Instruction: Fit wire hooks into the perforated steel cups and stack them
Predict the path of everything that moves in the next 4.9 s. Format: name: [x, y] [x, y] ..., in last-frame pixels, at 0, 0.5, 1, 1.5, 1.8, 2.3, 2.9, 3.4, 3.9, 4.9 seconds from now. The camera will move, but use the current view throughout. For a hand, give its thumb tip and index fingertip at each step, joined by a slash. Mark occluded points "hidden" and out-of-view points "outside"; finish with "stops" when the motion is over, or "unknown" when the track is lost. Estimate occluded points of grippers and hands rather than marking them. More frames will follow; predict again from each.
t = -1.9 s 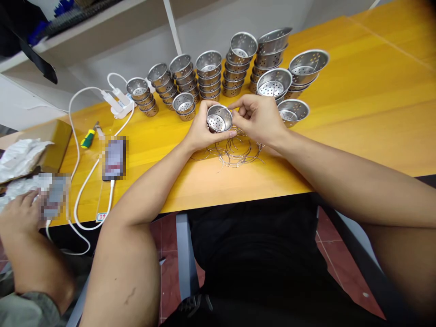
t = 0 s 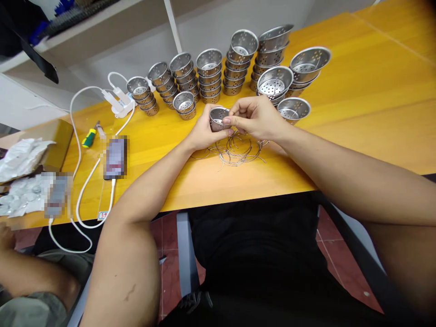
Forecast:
left hand: [231, 135]/[222, 111] [231, 135]/[223, 110] [227, 134]/[221, 107] [225, 137]/[217, 100] [225, 138]/[218, 101] [228, 141]/[224, 106] stops
right hand: [218, 126]/[230, 123] [216, 127]/[230, 124] [224, 123]/[224, 120] [221, 137]/[220, 131] [221, 137]/[220, 132] [223, 138]/[222, 132] [223, 137]/[223, 132] [223, 137]/[223, 131] [222, 138]/[223, 132] [224, 137]/[223, 128]

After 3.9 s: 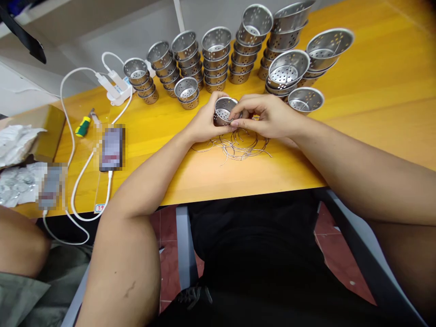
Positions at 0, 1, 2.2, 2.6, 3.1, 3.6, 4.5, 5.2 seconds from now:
perforated steel cup: [225, 111] [225, 110] [224, 103] [225, 105] [317, 8] [321, 43] [325, 83] [315, 83]
left hand: [232, 134]/[229, 100] [232, 133]/[230, 97] [229, 124]/[223, 86] [230, 127]/[224, 87] [228, 118]/[223, 82] [227, 117]/[223, 88] [226, 118]/[227, 91] [198, 83]/[170, 74]
right hand: [227, 129]/[228, 123] [230, 128]/[228, 118] [229, 118]/[225, 119] [226, 124]/[224, 116] [285, 51]/[284, 52] unknown

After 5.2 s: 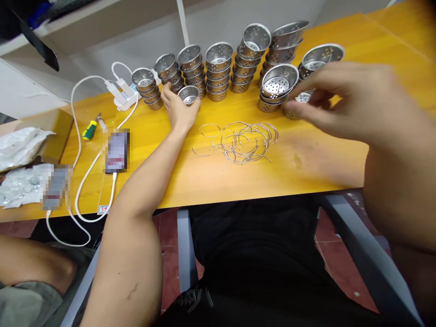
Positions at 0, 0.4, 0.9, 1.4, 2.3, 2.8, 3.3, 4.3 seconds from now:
perforated steel cup: [189, 95] [192, 98] [198, 100] [201, 96] [212, 104] [215, 100] [217, 105] [218, 110]
curved wire hook: hidden hidden [235, 128] [235, 117] [246, 90] [239, 90] [237, 93] [227, 107]
left hand: [201, 91]/[176, 82] [202, 104]/[183, 91] [206, 108]/[191, 91] [214, 105]/[194, 84] [231, 109]/[211, 88] [229, 112]/[213, 86] [232, 115]/[219, 93] [229, 122]/[225, 102]
right hand: [286, 107]/[285, 104] [245, 142]/[241, 129] [239, 128]/[237, 128] [226, 121]/[233, 119] [233, 91]/[230, 88] [232, 91]/[229, 91] [228, 94]/[227, 93] [228, 107]/[226, 105]

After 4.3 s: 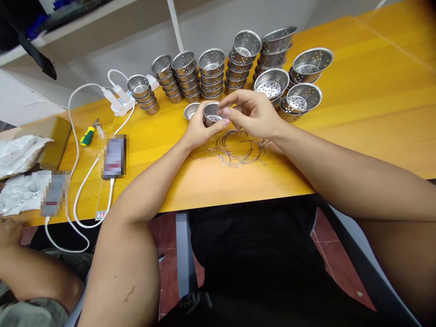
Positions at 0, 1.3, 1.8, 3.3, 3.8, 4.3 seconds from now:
perforated steel cup: [213, 114] [218, 116] [213, 110] hidden hidden [307, 94]
left hand: [223, 126]/[220, 107] [230, 132]/[223, 105] [225, 123]/[214, 93] [218, 117]/[211, 91] [209, 113]/[194, 89] [207, 117]/[191, 93]
right hand: [220, 113]/[219, 110] [219, 124]/[227, 117] [219, 122]/[222, 110] unknown

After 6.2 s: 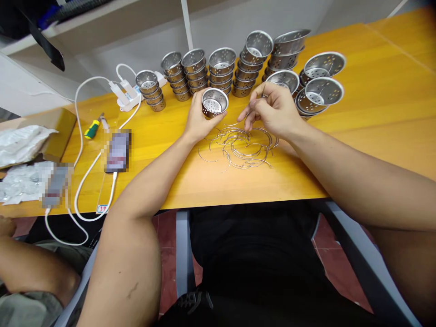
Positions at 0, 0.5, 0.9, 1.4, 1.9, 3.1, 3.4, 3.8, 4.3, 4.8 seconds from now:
perforated steel cup: [215, 104] [215, 103] [216, 104] [216, 105] [217, 107] [218, 110] [218, 110] [218, 108] [222, 111] [228, 114]
curved wire hook: [246, 118] [245, 108] [243, 107] [243, 104] [243, 106] [258, 97] [259, 93] [251, 95] [239, 103] [237, 104]
short stack of perforated steel cups: [282, 84] [282, 84] [282, 84] [282, 84] [282, 84] [311, 78] [321, 76] stops
leaning stack of perforated steel cups: [322, 67] [322, 67] [322, 67] [322, 67] [322, 67] [344, 59] [355, 54] stops
left hand: [226, 112]/[213, 89] [227, 112]/[214, 89] [226, 114]/[216, 90] [226, 118]/[215, 93] [226, 121]/[216, 93] [227, 124]/[219, 98] [228, 125]/[219, 98] [225, 122]/[217, 97] [232, 125]/[221, 97] [238, 132]/[229, 98]
right hand: [236, 99]/[244, 102] [235, 104]/[240, 104] [234, 108]/[236, 107] [234, 105]/[243, 107] [232, 106]/[241, 109] [249, 97]/[259, 99] [248, 91]/[261, 97] [242, 94]/[254, 99] [224, 105]/[234, 107] [222, 102]/[235, 106]

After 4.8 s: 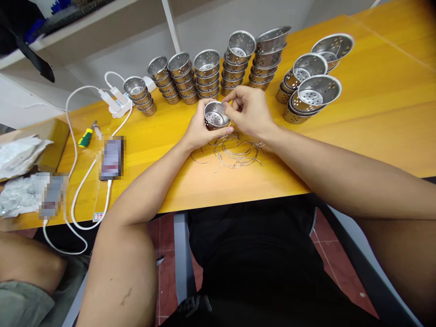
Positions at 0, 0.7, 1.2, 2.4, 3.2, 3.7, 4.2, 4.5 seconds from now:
perforated steel cup: [217, 115] [213, 115] [214, 115] [210, 113] [284, 68] [338, 36] [330, 43] [330, 43]
curved wire hook: [223, 106] [218, 115] [218, 116] [215, 116] hidden hidden hidden hidden
right hand: [208, 105]/[222, 108] [217, 120]/[224, 114] [216, 122]/[224, 115] [212, 131]/[206, 114] unknown

